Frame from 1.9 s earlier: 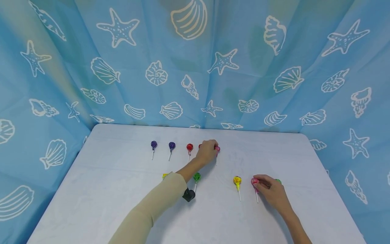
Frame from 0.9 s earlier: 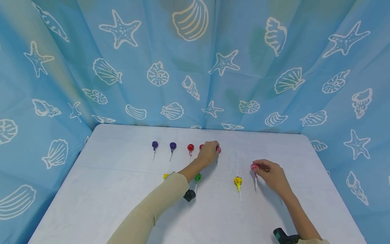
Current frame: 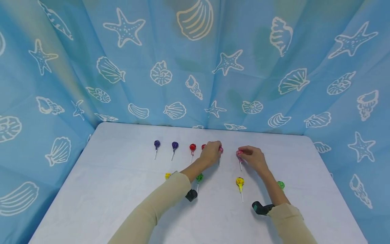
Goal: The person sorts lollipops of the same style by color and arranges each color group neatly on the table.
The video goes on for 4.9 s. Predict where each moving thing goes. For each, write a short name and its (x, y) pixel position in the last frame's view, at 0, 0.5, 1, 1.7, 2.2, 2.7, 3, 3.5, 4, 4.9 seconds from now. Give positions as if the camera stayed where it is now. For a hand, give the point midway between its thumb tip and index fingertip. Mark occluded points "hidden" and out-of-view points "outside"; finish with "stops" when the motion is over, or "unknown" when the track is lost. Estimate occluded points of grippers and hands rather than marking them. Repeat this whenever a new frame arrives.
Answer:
left hand: (224, 150) (224, 150) (224, 149) (225, 149) (225, 148) (222, 143) (215, 147) (195, 158) (179, 171) (171, 173)
right hand: (240, 150) (237, 149) (237, 148) (238, 148) (240, 148) (245, 154) (245, 161) (244, 175) (243, 179) (242, 179)

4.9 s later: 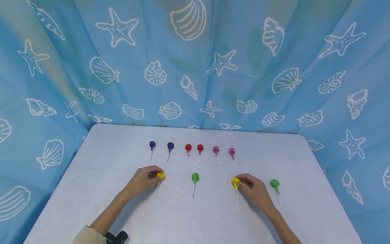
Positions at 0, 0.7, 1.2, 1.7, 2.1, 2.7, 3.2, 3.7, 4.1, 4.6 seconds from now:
yellow lollipop: (160, 178) (146, 172) stops
yellow lollipop: (235, 183) (235, 183) (235, 183) (232, 178) (214, 168) (179, 167) (166, 173) stops
left hand: (167, 174) (153, 168) stops
right hand: (238, 178) (238, 178) (238, 179) (234, 174) (216, 164) (183, 163) (170, 168) stops

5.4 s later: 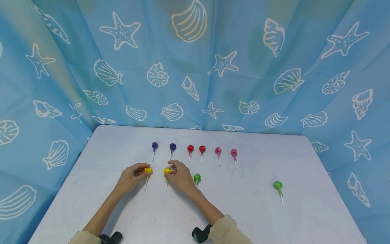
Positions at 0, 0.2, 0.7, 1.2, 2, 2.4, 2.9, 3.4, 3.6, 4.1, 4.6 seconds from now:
left hand: (154, 168) (154, 167) (153, 166) (165, 169) (187, 174) (195, 174) (200, 175) (202, 176) (202, 176) (202, 174) (198, 173)
right hand: (171, 166) (172, 166) (183, 165) (210, 166) (252, 172) (268, 173) (278, 175) (276, 178) (275, 180) stops

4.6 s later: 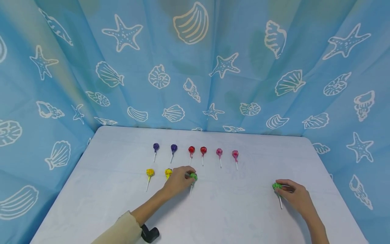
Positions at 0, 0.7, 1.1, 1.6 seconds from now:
green lollipop: (277, 188) (265, 185) (243, 178) (215, 177)
right hand: (275, 183) (264, 179) (244, 173) (217, 172)

